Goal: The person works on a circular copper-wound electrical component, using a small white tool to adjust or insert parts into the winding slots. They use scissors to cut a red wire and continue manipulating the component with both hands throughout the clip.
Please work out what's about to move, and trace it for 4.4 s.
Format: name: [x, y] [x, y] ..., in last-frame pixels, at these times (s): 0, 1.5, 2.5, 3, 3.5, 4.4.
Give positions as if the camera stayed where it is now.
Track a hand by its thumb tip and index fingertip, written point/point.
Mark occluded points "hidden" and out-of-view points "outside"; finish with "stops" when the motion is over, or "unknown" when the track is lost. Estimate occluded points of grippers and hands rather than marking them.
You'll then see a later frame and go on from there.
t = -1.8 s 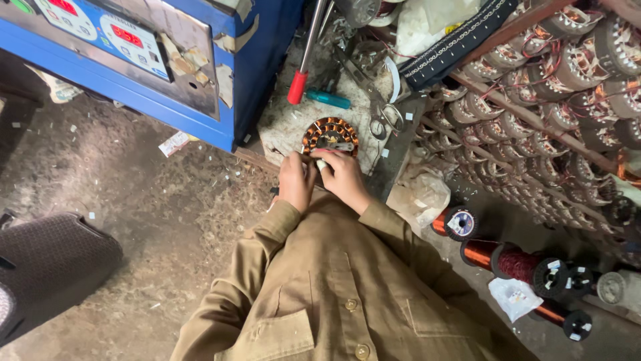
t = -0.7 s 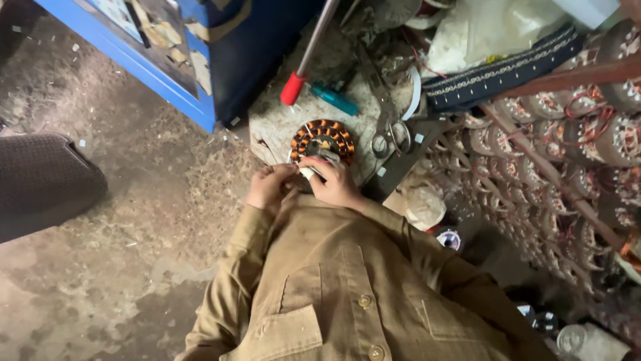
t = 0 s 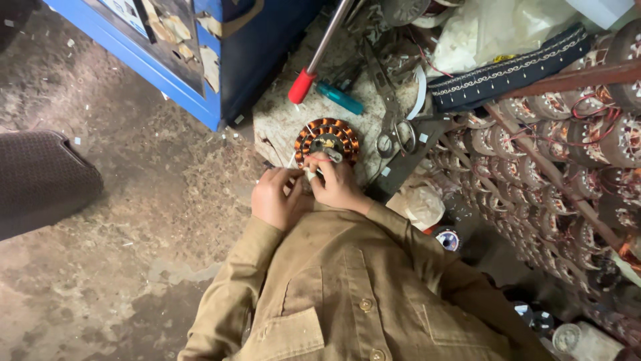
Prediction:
left hand: [299, 181]/[298, 174] [296, 173]/[294, 167] [297, 171]/[296, 164] [299, 180]/[299, 172] [294, 167]/[302, 180] [296, 185]/[294, 179]
right hand: [312, 173]/[310, 158] [311, 173]/[319, 171] [311, 173]/[313, 163] [311, 173]/[313, 165] [312, 174]/[309, 162] [311, 180]/[307, 172]

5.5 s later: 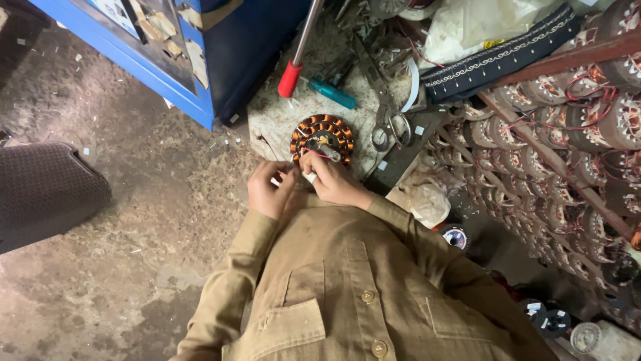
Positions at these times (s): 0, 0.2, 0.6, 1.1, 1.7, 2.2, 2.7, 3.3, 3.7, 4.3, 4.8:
large metal scissors: [384, 103] [384, 103] [384, 103] [384, 103] [383, 100] [385, 101] [402, 140] [343, 237] [340, 227] [338, 228] [391, 205]
left hand: [292, 173]/[290, 167] [298, 180]/[294, 175] [289, 176]/[285, 156] [297, 174]/[297, 164] [297, 174]/[299, 168] [295, 173]/[298, 167] [294, 167]/[292, 163] [290, 165]/[296, 163] [291, 166]/[293, 172] [293, 168]/[296, 172] [239, 206]/[238, 188]
right hand: [315, 173]/[309, 168] [312, 172]/[308, 168] [311, 171]/[309, 167] [328, 189]/[327, 179] [385, 136]/[393, 107] [387, 129]/[396, 116] [396, 148]/[397, 148] [358, 267]/[356, 267] [335, 254]/[360, 254] [334, 251]/[355, 250] [381, 226]/[390, 222]

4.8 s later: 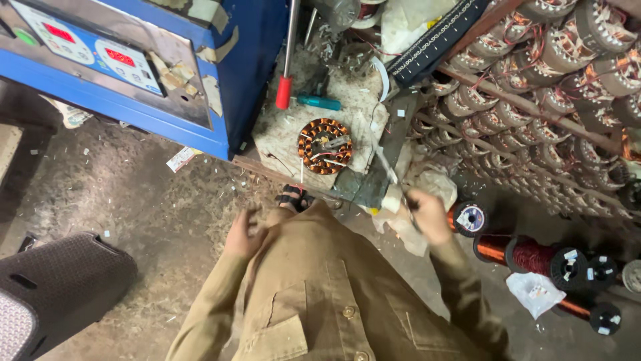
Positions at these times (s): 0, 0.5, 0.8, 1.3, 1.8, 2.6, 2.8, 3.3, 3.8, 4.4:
large metal scissors: [397, 183] [372, 112] [373, 115] [359, 115] stops
left hand: [264, 227]/[259, 211] [285, 346]/[295, 338] [287, 309]/[292, 293] [251, 282]/[252, 262] [157, 354]/[164, 326] outside outside outside outside outside
right hand: [394, 206]/[401, 202] [375, 128]/[387, 123] [374, 128]/[378, 117] [386, 205]/[391, 196] [259, 257]/[261, 244] [237, 280]/[233, 266] [238, 282]/[233, 270] [248, 280]/[243, 267] [265, 275]/[263, 263] [300, 275]/[300, 262]

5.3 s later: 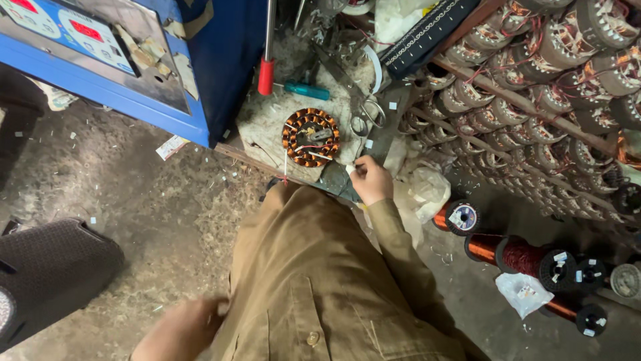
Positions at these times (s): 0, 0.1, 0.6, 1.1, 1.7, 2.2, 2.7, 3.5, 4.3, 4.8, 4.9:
left hand: [218, 314]/[222, 297] [239, 258]/[240, 239] [306, 168]/[306, 163] [313, 163]/[309, 163] [307, 166]/[314, 160] [308, 171]/[314, 165] [310, 168]/[313, 165] [310, 171]/[311, 165] [308, 167]/[312, 162] [311, 173]/[312, 165] [312, 173]/[313, 165]
right hand: [352, 171]/[358, 164] [351, 167]/[358, 165] [323, 168]/[325, 157] [327, 176]/[329, 169] [337, 179]/[331, 166] [337, 176]/[336, 169] [327, 178]/[327, 172] [324, 179]/[324, 172] [328, 177]/[326, 168] stops

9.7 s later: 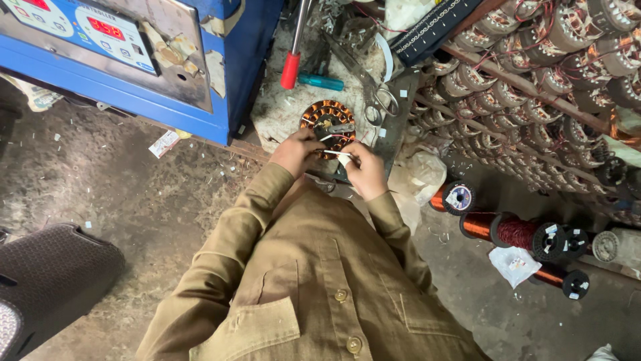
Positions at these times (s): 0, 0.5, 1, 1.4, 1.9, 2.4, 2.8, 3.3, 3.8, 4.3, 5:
right hand: [345, 158]/[342, 150] [342, 163]/[341, 154] [341, 160]/[338, 150] [336, 158]/[336, 154] [333, 159]/[337, 159] [337, 162]/[337, 157] [339, 159]/[341, 155] [339, 152]/[343, 154] [339, 156]/[339, 160] [339, 157]/[339, 170] [337, 158]/[343, 160]

